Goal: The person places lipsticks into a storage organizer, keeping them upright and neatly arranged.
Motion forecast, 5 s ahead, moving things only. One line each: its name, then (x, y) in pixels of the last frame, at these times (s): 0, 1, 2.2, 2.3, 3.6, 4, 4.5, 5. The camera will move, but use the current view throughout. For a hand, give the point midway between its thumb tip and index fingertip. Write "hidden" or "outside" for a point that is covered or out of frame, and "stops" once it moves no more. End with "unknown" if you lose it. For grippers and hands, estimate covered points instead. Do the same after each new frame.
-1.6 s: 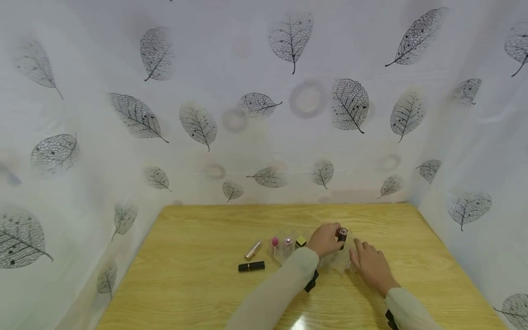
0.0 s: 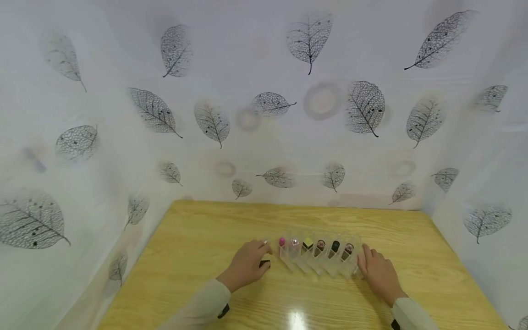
black lipstick with gold band: (261, 264) (258, 265) (274, 248) (277, 246) (285, 230) (286, 234) (287, 240) (288, 248)
left hand: (271, 260) (257, 266) (275, 253) (279, 251) (287, 232) (288, 235) (290, 240) (290, 245)

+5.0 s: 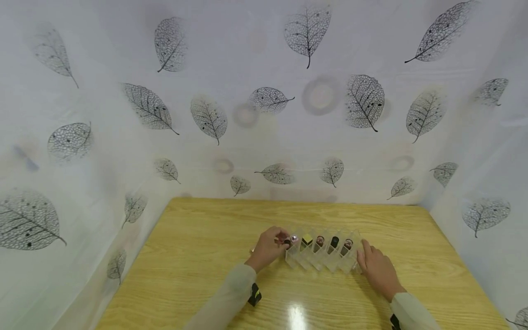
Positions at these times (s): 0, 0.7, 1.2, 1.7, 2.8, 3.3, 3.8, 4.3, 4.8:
slim rose-gold lipstick: (252, 250) (252, 250) (252, 250) (260, 242) (257, 241) (271, 248) (294, 264) (300, 268) (302, 260)
left hand: (289, 242) (270, 233) (257, 235) (262, 239) (258, 235) (273, 240) (297, 256) (302, 261) (305, 264)
right hand: (360, 247) (360, 247) (360, 247) (360, 248) (361, 248) (360, 247) (322, 238) (302, 250) (301, 243)

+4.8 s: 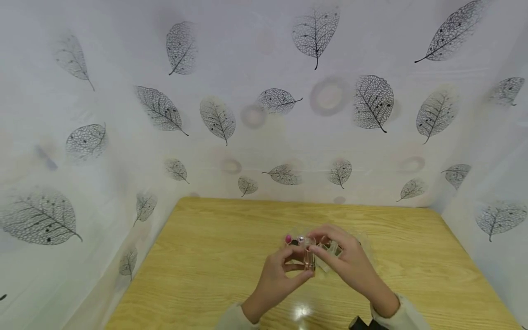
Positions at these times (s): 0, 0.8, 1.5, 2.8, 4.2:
slim rose-gold lipstick: (309, 258) (297, 246) (300, 242) (306, 239) (313, 247)
left hand: (312, 264) (299, 248) (303, 245) (311, 240) (315, 249)
right hand: (309, 244) (372, 237) (367, 251) stops

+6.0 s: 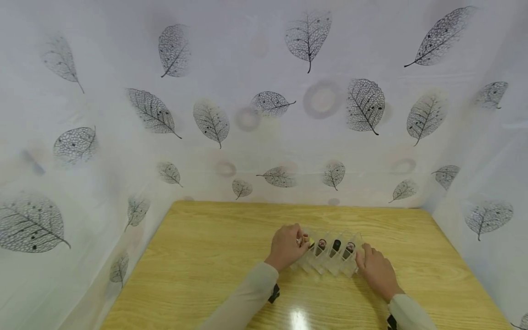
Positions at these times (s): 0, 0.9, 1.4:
slim rose-gold lipstick: (304, 241) (297, 246) (295, 249)
left hand: (303, 242) (297, 248) (295, 251)

